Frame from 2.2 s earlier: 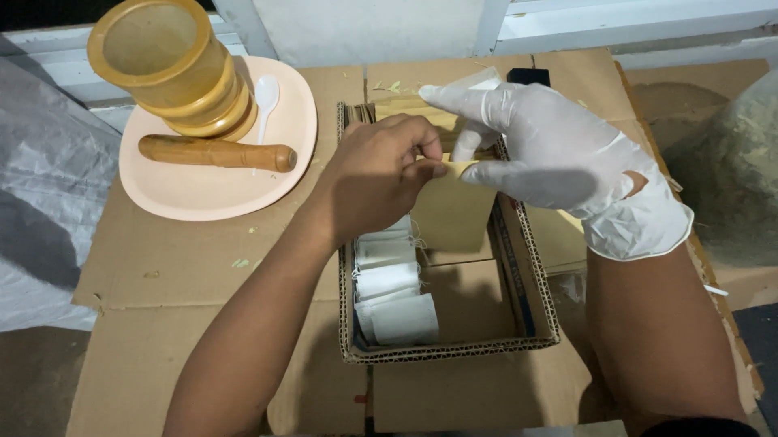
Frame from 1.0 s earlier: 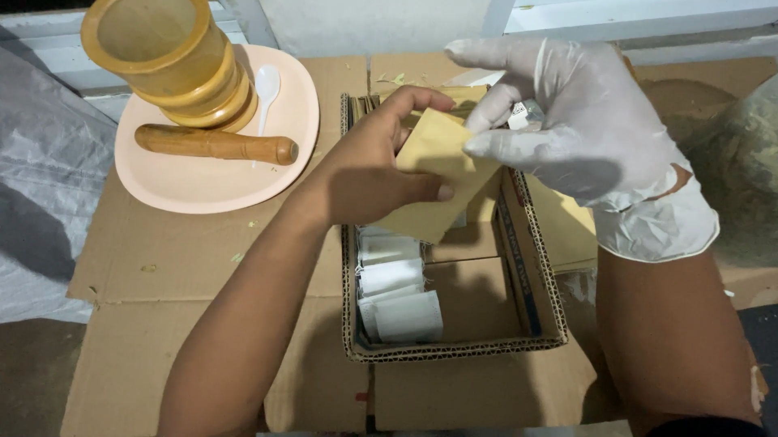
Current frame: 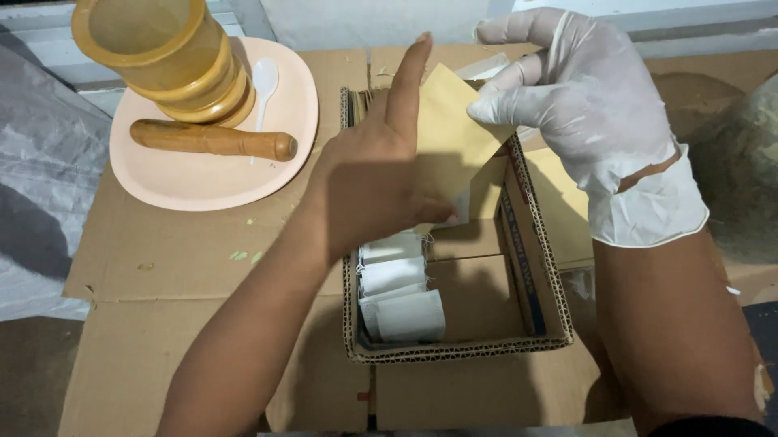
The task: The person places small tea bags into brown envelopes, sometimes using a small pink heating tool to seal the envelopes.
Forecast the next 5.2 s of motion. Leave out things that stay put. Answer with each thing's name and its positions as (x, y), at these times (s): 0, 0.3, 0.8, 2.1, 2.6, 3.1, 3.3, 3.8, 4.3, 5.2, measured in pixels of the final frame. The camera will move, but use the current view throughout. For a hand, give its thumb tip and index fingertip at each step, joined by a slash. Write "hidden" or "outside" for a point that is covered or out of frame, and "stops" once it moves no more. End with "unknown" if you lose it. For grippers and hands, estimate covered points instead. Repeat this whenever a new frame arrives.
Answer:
brown paper envelope: (445, 143) (447, 145) (443, 158) (447, 145) (456, 142) (474, 151) (470, 158) (469, 172) (457, 184) (462, 190)
left hand: (459, 220)/(423, 39) (442, 201)/(417, 70) (437, 219)/(415, 102) (441, 222)/(427, 86) (433, 234)/(418, 92) (443, 184)/(437, 99) (436, 187)/(440, 110) (438, 214)/(435, 159) (439, 198)/(441, 142) (438, 177)/(453, 141)
right hand: (474, 110)/(480, 40) (469, 123)/(470, 56) (446, 147)/(446, 70) (447, 151)/(433, 77) (457, 137)/(445, 78) (483, 151)/(479, 47) (479, 155)/(470, 55) (481, 172)/(447, 81) (468, 165)/(448, 49) (488, 169)/(441, 63)

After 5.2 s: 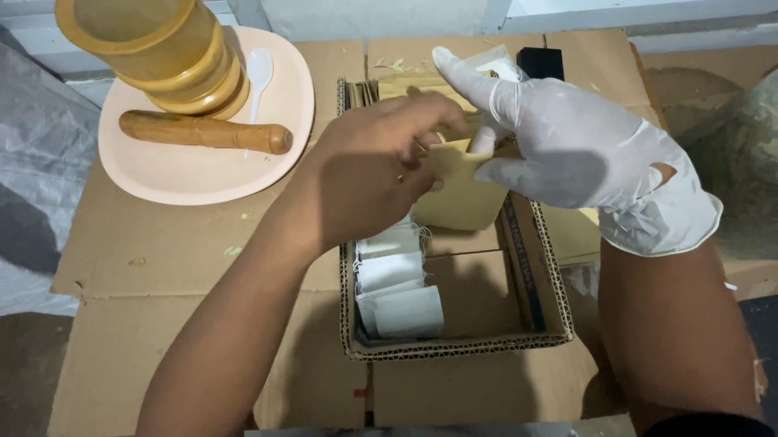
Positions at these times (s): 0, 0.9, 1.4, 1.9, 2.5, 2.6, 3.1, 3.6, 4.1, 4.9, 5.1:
brown paper envelope: (462, 187) (465, 205) (463, 204) (471, 211) (446, 219) (449, 219) (448, 219) (458, 189) stops
white tea bag: hidden hidden hidden hidden hidden hidden hidden (472, 116) (479, 83) (484, 110) (482, 109)
left hand: (437, 174)/(453, 137) (438, 187)/(457, 185) (431, 177)/(449, 178) (432, 172)/(446, 183) (403, 181)/(423, 195) (406, 183)/(426, 193) (403, 183)/(424, 190) (427, 156)/(442, 165) (432, 149)/(446, 148) (420, 154)/(432, 137) (426, 158)/(427, 122)
right hand: (489, 166)/(441, 56) (472, 158)/(436, 71) (469, 136)/(446, 95) (471, 125)/(450, 98) (464, 180)/(439, 174) (459, 172)/(450, 181) (452, 171)/(451, 184) (496, 90)/(488, 88) (525, 58)/(511, 64) (525, 94)/(503, 93) (525, 89)/(503, 87)

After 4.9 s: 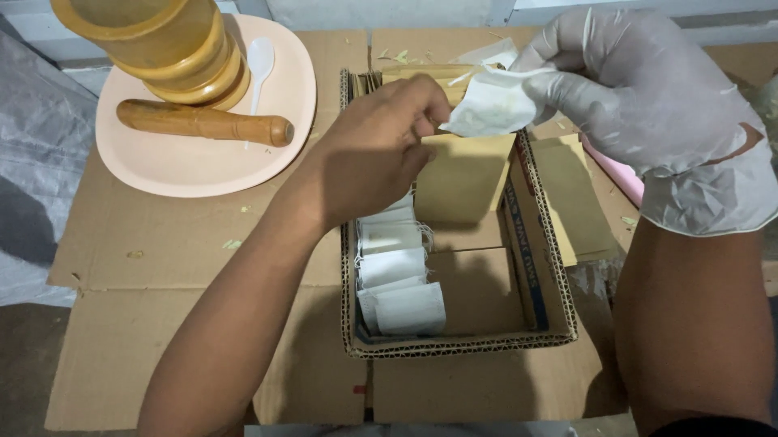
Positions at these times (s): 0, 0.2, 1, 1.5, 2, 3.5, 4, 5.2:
white tea bag: (494, 102) (491, 101) (494, 99) (489, 101) (493, 87) (493, 101) (493, 107) (482, 126)
left hand: (426, 147)/(439, 129) (432, 151)/(434, 113) (440, 153)/(434, 106) (439, 153)/(432, 105) (442, 188)/(440, 88) (458, 195)/(444, 128) (465, 182)/(445, 116) (466, 191)/(448, 114)
right hand: (536, 85)/(513, 84) (537, 80)/(513, 77) (503, 104)/(495, 57) (490, 114)/(488, 45) (490, 116)/(488, 40) (499, 121)/(487, 37) (493, 128)/(485, 34) (486, 136)/(470, 52)

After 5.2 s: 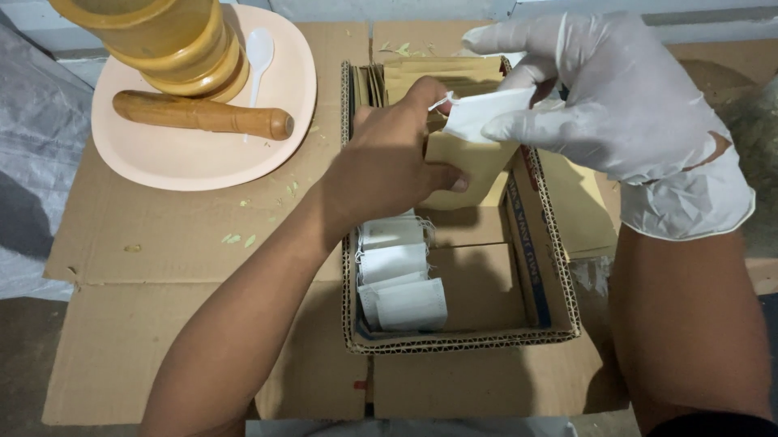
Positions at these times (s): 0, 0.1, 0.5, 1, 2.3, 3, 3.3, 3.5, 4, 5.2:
white tea bag: (485, 121) (487, 116) (488, 116) (468, 132) (471, 134) (469, 133) (474, 128) stops
left hand: (467, 187)/(450, 109) (466, 184)/(448, 97) (471, 183)/(452, 116) (436, 172)/(432, 111) (442, 175)/(433, 106) (443, 173)/(432, 103) (440, 169)/(431, 102) (442, 164)/(429, 98) (451, 155)/(427, 95) (456, 181)/(457, 92)
right hand: (488, 131)/(473, 45) (486, 146)/(467, 47) (492, 134)/(461, 43) (477, 142)/(441, 44) (466, 133)/(450, 49) (492, 121)/(471, 36) (488, 123)/(476, 35) (489, 128)/(471, 40) (487, 135)/(466, 44) (483, 131)/(463, 40)

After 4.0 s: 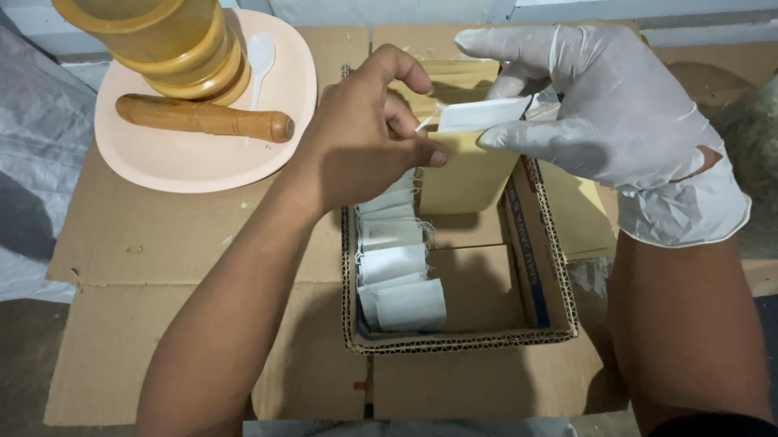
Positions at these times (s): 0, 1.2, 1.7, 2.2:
left hand: (450, 156)/(426, 97) (455, 182)/(456, 94) (460, 179)/(466, 99) (465, 178)/(464, 115)
right hand: (485, 136)/(464, 47) (481, 133)/(461, 43) (483, 139)/(473, 31) (482, 144)/(459, 35)

